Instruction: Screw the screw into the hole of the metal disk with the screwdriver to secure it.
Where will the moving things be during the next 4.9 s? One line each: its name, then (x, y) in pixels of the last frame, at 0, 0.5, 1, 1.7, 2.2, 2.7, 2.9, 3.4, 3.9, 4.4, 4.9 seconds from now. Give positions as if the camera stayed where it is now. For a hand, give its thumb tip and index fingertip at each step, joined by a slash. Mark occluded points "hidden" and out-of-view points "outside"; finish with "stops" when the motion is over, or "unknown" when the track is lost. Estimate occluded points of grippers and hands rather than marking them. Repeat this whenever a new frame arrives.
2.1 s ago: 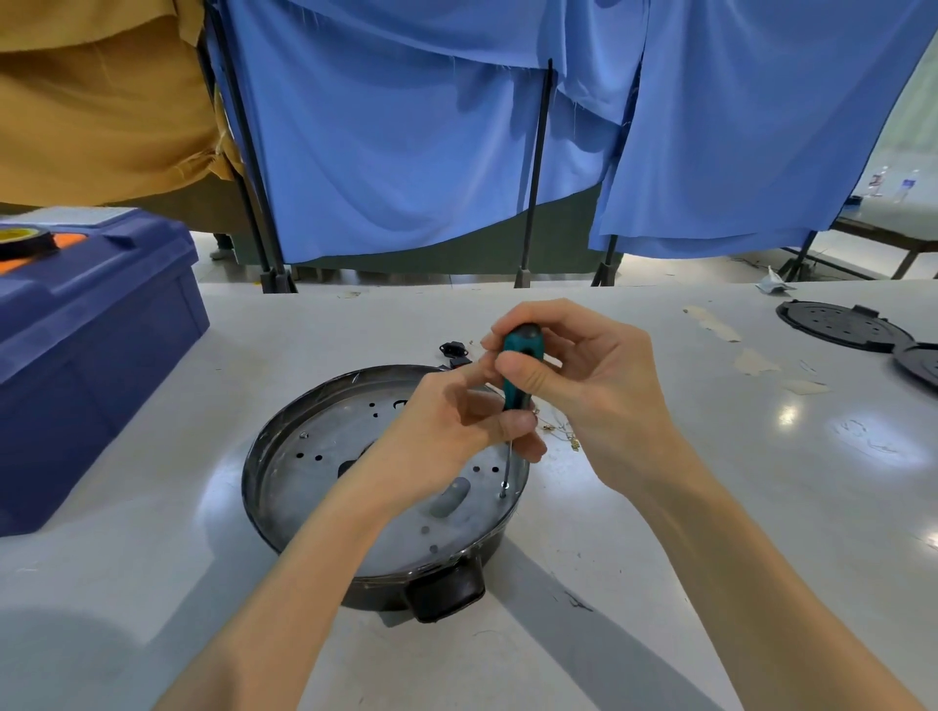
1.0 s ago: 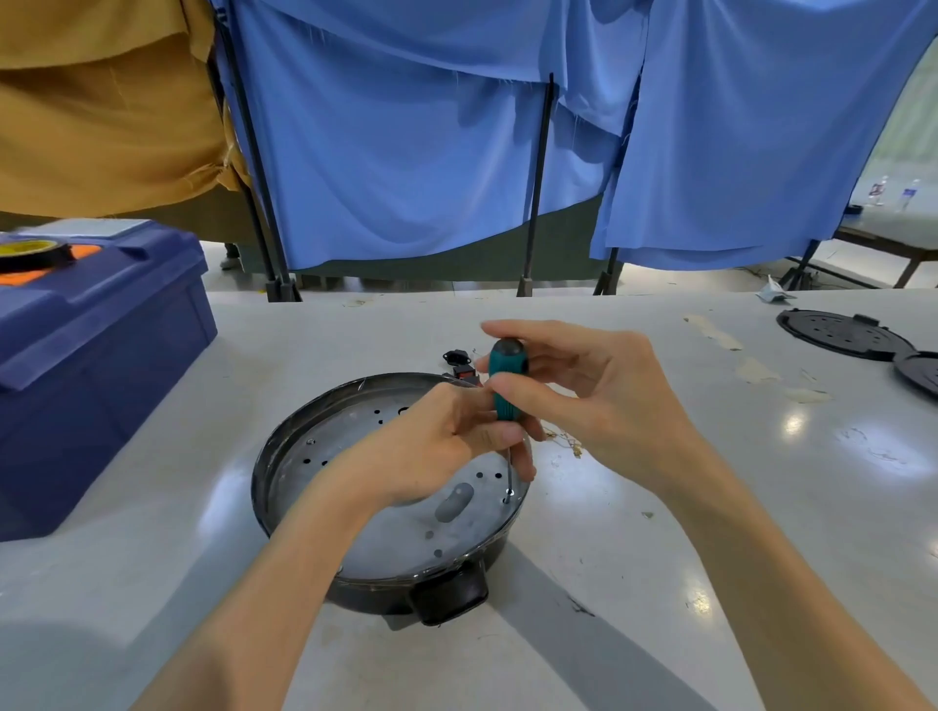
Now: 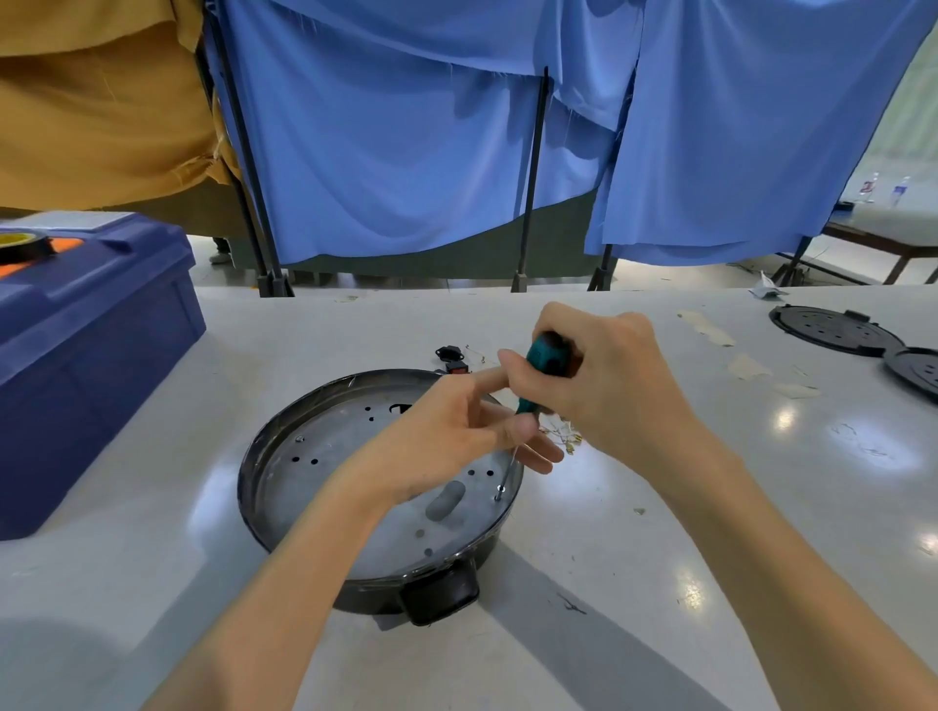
teal-handled screwdriver: (532, 396) (521, 402) (519, 398) (525, 396) (514, 392) (515, 397) (520, 400) (514, 396) (524, 396) (512, 401) (504, 394)
left hand: (541, 418)/(558, 407) (540, 429)/(547, 413) (536, 419)/(551, 419) (536, 417)/(558, 426) (530, 414)/(546, 412) (549, 548)/(509, 476) (513, 528)/(487, 483) (497, 508)/(478, 497) (493, 503)/(479, 488) (482, 509)/(464, 506) (474, 536)/(451, 533)
right hand: (497, 345)/(545, 361) (480, 339)/(542, 371) (479, 339)/(531, 370) (475, 333)/(563, 380) (475, 327)/(528, 366) (473, 335)/(479, 327) (484, 347)/(497, 355) (467, 352)/(487, 343) (483, 348)/(519, 355) (464, 351)/(527, 369) (479, 355)/(490, 359)

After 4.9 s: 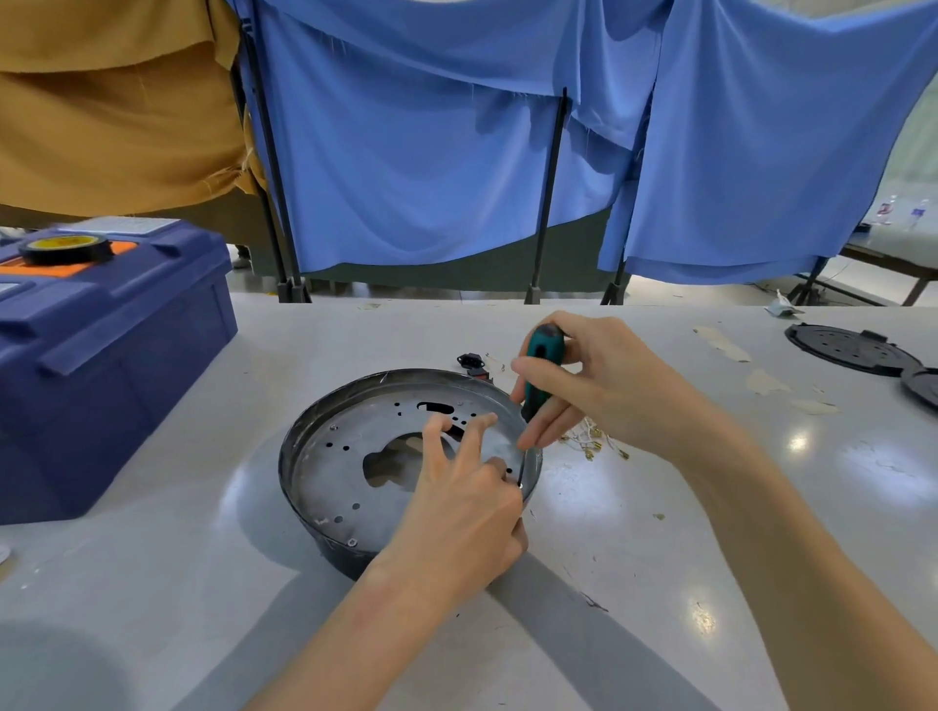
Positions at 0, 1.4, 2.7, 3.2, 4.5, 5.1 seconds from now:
teal-handled screwdriver: (535, 396) (535, 392) (492, 385) (485, 381) (594, 477) (569, 478)
round black housing with perforated metal disk: (409, 475) (407, 471) (407, 471) (407, 471) (404, 472) (389, 453)
left hand: (500, 534)/(478, 530) (546, 411)/(561, 421) (514, 394)/(521, 408) (511, 385)/(514, 402) (529, 497)/(519, 471) (510, 447)/(497, 461)
right hand: (513, 358)/(522, 363) (511, 330)/(530, 349) (527, 435)/(532, 498) (555, 422)/(545, 457) (564, 460)/(568, 457) (533, 461)/(549, 458)

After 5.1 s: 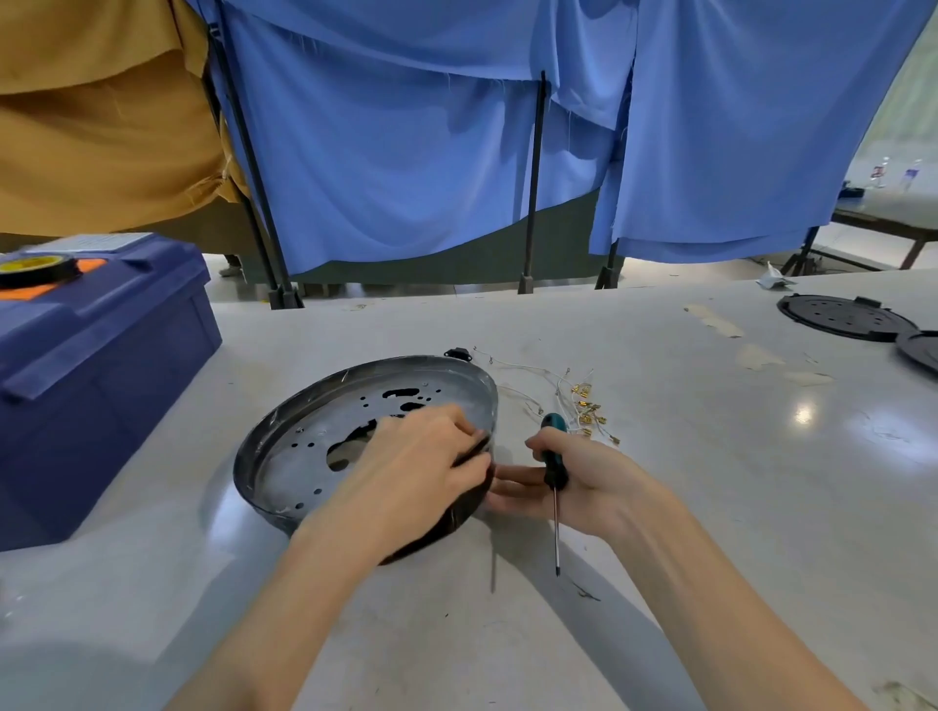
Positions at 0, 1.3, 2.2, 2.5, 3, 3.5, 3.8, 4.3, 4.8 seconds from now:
teal-handled screwdriver: (555, 469) (542, 435) (542, 377) (542, 377) (568, 375) (578, 366) (601, 339) (590, 354) (590, 355)
round black housing with perforated metal disk: (366, 457) (391, 416) (390, 409) (393, 405) (422, 397) (457, 413) (461, 421) (471, 446) (467, 449)
left hand: (490, 443)/(480, 457) (454, 330)/(433, 369) (433, 300)/(436, 309) (414, 287)/(430, 316) (419, 262)/(451, 339) (459, 317)/(479, 313) (514, 328)/(510, 330) (542, 343)/(547, 350) (534, 347)/(546, 346)
right hand: (519, 454)/(534, 450) (487, 423)/(529, 399) (467, 362)/(526, 353) (467, 364)/(532, 352) (512, 339)/(539, 353) (529, 326)/(515, 343) (550, 327)/(528, 340) (569, 355)/(534, 364) (554, 354)/(522, 359)

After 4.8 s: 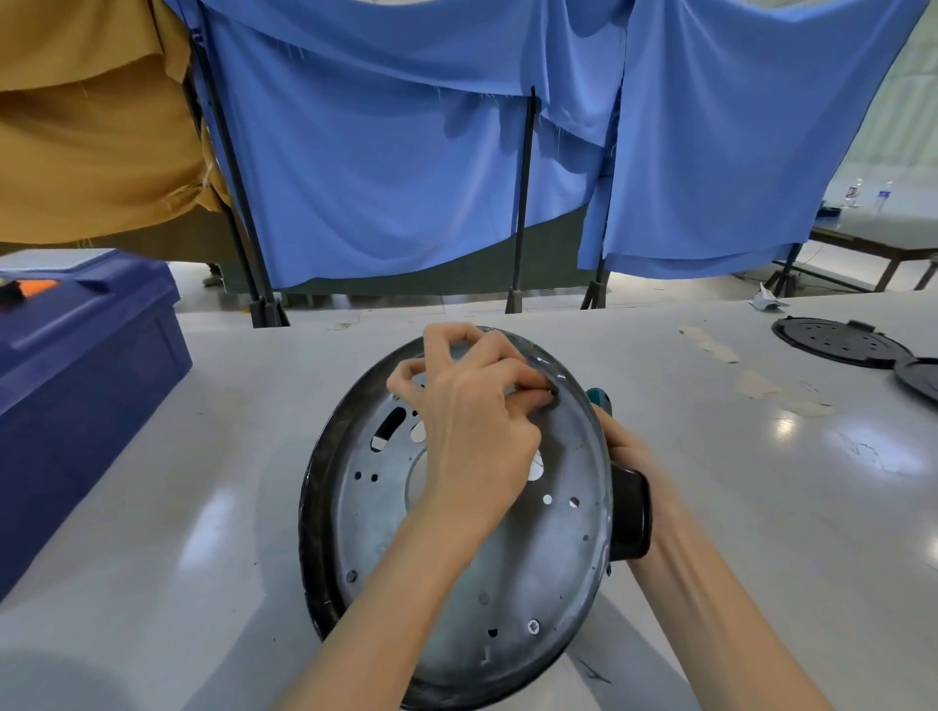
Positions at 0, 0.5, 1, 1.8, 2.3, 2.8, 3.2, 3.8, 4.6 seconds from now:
teal-handled screwdriver: (599, 403) (596, 420) (592, 424) (590, 444) (577, 463) (552, 493) (498, 538) (539, 488) (595, 393)
round black housing with perforated metal disk: (463, 516) (439, 524) (429, 514) (418, 515) (398, 503) (369, 517) (366, 495) (353, 481) (364, 465)
small silver screw: (553, 393) (539, 399) (526, 404) hidden hidden hidden hidden hidden hidden
left hand: (536, 391)/(551, 391) (508, 417)/(524, 415) (509, 398)/(525, 393) (581, 429)/(536, 440) (553, 425)/(510, 464) (483, 381)/(455, 449) (433, 347)/(422, 412) (389, 310)/(391, 376) (325, 298)/(342, 352)
right hand: (561, 403)/(522, 403) (548, 411)/(525, 437) (541, 418)/(524, 434) (539, 436)/(529, 448) (525, 438)/(516, 448) (505, 511)/(519, 515) (475, 580)/(497, 559) (494, 511)/(511, 513) (545, 367)/(542, 366)

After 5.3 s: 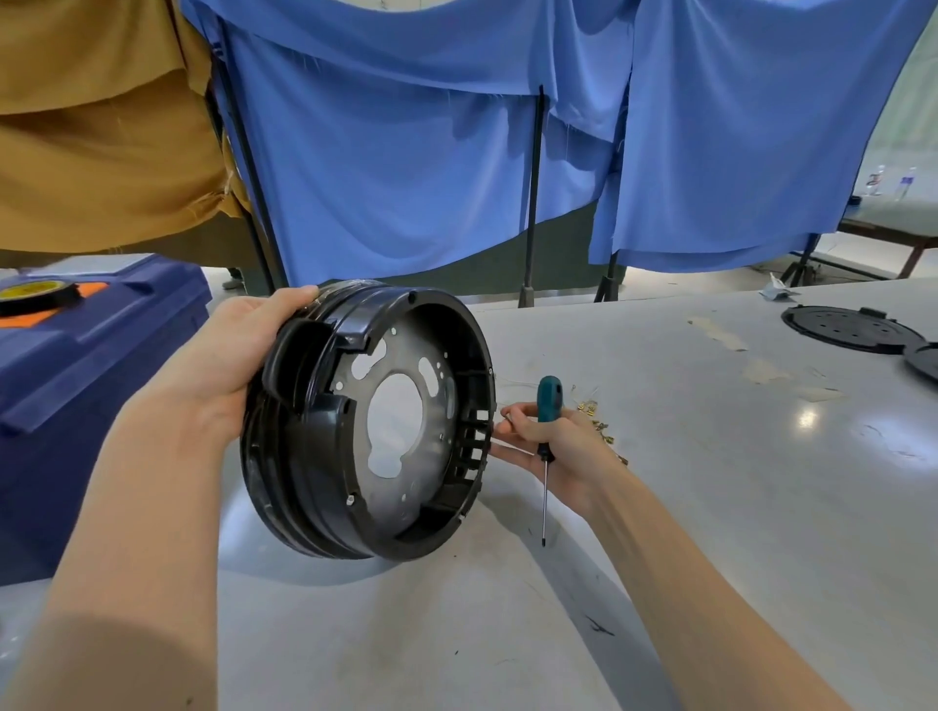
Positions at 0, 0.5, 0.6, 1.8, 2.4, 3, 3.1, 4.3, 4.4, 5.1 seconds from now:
teal-handled screwdriver: (547, 437) (549, 441) (547, 443) (542, 356) (566, 418) (574, 525) (581, 542) (610, 535) (610, 534) (603, 462)
round black housing with perforated metal disk: (372, 421) (376, 420) (376, 420) (400, 434) (433, 441) (373, 502) (378, 514) (410, 528) stops
left hand: (323, 282)/(339, 321) (331, 282)/(349, 324) (334, 283)/(351, 323) (383, 288)/(395, 348) (495, 329)/(495, 335) (506, 465)/(485, 479) (502, 483)/(491, 500) (530, 522)/(525, 537) (532, 521)/(525, 538) (512, 483)/(530, 468)
right hand: (504, 421)/(503, 418) (507, 427)/(505, 423) (506, 431)/(505, 426) (486, 323)/(488, 344) (539, 341)/(547, 347) (523, 505)/(529, 491) (532, 529)/(529, 515) (555, 539)/(569, 559) (556, 541)/(566, 563) (531, 451)/(550, 457)

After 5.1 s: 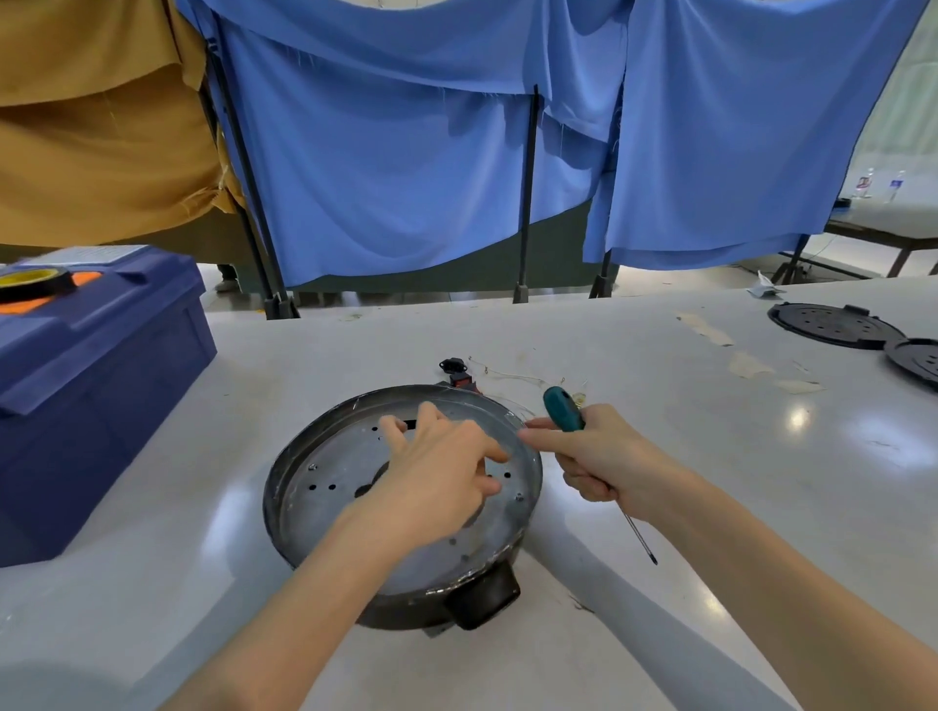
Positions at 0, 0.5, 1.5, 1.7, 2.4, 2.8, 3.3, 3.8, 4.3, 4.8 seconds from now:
teal-handled screwdriver: (586, 447) (621, 371) (550, 383) (533, 382) (517, 385) (513, 391) (505, 393) (517, 395) (526, 400) (527, 400)
left hand: (498, 466)/(516, 452) (513, 497)/(526, 490) (500, 428)/(512, 426) (545, 342)/(530, 308) (549, 348)/(550, 313) (557, 341)/(563, 326) (552, 351)/(515, 349) (549, 370)/(547, 383) (550, 410)/(566, 426) (551, 413)/(567, 422)
right hand: (517, 436)/(535, 443) (589, 332)/(601, 374) (521, 343)/(537, 414) (497, 347)/(507, 402) (501, 400)/(489, 388) (495, 413)/(489, 382) (485, 417)/(494, 400) (511, 351)/(486, 333) (495, 358)/(493, 343) (498, 355)/(511, 358)

